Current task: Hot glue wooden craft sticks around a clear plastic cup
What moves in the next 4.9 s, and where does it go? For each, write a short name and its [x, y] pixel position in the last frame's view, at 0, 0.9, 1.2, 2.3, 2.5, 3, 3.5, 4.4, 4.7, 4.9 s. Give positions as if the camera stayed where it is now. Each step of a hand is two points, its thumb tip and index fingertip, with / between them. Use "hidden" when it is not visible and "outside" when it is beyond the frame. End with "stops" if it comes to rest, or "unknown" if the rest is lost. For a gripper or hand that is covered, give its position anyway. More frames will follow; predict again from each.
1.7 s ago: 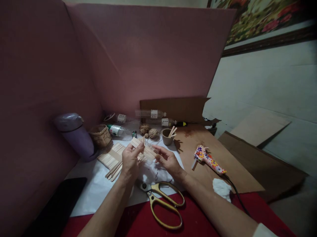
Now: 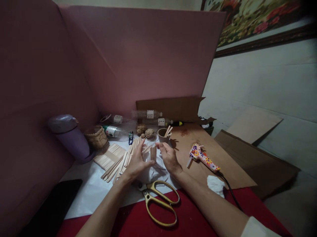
left hand: [156, 162]/[147, 139] [154, 160]/[149, 144] [156, 161]/[152, 143] [153, 158]/[153, 146] [153, 158]/[154, 148] [146, 159]/[149, 146] [149, 154]/[150, 145] [148, 147]/[148, 153] stops
right hand: [160, 142]/[154, 147] [161, 143]/[156, 143] [151, 152]/[151, 152] [151, 152]/[155, 142] [150, 155]/[155, 140] [150, 157]/[155, 139] [150, 157]/[156, 138] [145, 162]/[151, 141] [148, 162]/[150, 142] [148, 162]/[150, 142]

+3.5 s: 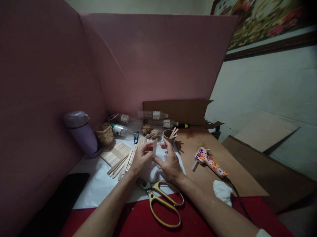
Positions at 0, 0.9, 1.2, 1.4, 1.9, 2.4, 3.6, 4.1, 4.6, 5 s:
left hand: [154, 154]/[156, 145] [153, 147]/[153, 152] [153, 147]/[153, 152] [153, 147]/[153, 152] [153, 148]/[154, 150] [152, 148]/[154, 151] stops
right hand: [155, 157]/[162, 139] [150, 161]/[157, 140] [153, 162]/[156, 141] stops

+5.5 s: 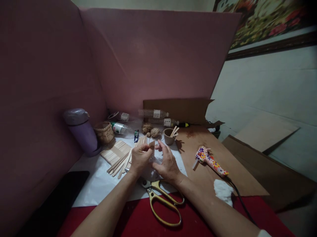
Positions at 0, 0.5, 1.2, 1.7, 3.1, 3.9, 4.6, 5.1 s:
left hand: [154, 146]/[154, 152] [154, 146]/[154, 152] [154, 146]/[154, 152] [154, 146]/[153, 153] [154, 143]/[157, 146] [157, 151]/[155, 138] [156, 146]/[153, 140] [161, 151]/[156, 143]
right hand: [154, 162]/[157, 140] [154, 161]/[157, 140] [154, 161]/[157, 140] [153, 162]/[156, 140] [153, 155]/[162, 134] [159, 148]/[157, 139] [155, 152]/[154, 142] [161, 145]/[158, 140]

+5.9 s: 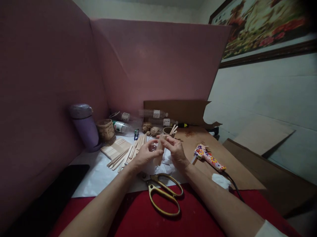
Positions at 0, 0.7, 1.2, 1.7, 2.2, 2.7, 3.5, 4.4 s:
clear plastic cup with craft sticks glued on: [157, 150] [158, 150] [157, 150] [157, 149] [157, 149] [149, 139] stops
left hand: [164, 151]/[161, 142] [165, 152]/[161, 142] [165, 152]/[161, 142] [165, 150]/[161, 140] [165, 149]/[159, 140] [148, 133]/[150, 136] [152, 139]/[150, 138] [154, 140]/[150, 139]
right hand: [161, 139]/[158, 140] [160, 141]/[158, 140] [160, 141]/[159, 142] [160, 142]/[160, 145] [160, 140]/[158, 140] [164, 137]/[161, 141] [160, 147]/[151, 142] [159, 148]/[150, 144]

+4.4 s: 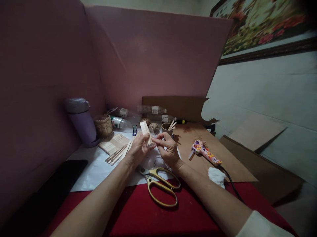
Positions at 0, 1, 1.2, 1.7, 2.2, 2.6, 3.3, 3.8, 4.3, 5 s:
clear plastic cup with craft sticks glued on: [147, 135] [151, 135] [152, 136] [148, 134] [152, 134] [154, 139] [158, 142] [155, 138] stops
left hand: [152, 135]/[149, 134] [157, 137]/[152, 131] [153, 131]/[152, 130] [155, 134]/[148, 131] [157, 141]/[148, 126] [150, 138]/[154, 128] [154, 139]/[159, 132] [152, 139]/[155, 130] [156, 138]/[154, 128] [155, 142]/[153, 128]
right hand: [157, 143]/[149, 139] [160, 137]/[157, 132] [158, 138]/[156, 134] [162, 135]/[158, 134] [167, 138]/[162, 131] [164, 145]/[156, 143] [156, 141]/[153, 141] [160, 144]/[154, 147] [161, 145]/[155, 145] [158, 145]/[156, 144]

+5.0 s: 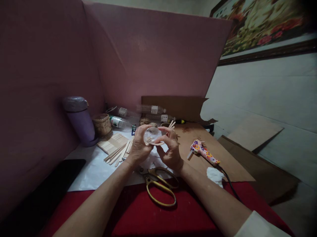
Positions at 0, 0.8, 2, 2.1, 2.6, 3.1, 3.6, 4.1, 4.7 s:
clear plastic cup with craft sticks glued on: [153, 136] [153, 136] [143, 130] [139, 126] [127, 124] [121, 126] [121, 126] [143, 131] [153, 139]
single wooden craft stick: hidden hidden hidden hidden hidden hidden hidden [158, 135] [162, 140]
left hand: [154, 141]/[152, 127] [153, 141]/[151, 127] [153, 134]/[140, 123] [150, 130]/[138, 123] [135, 122]/[129, 123] [129, 121]/[124, 127] [129, 122]/[125, 126] [148, 130]/[147, 131] [159, 139]/[158, 137]
right hand: [157, 145]/[155, 144] [157, 144]/[156, 144] [161, 135]/[161, 136] [160, 135]/[159, 138] [152, 137]/[151, 139] [142, 150]/[142, 152] [146, 148]/[146, 150] [155, 130]/[160, 129] [162, 133]/[164, 130]

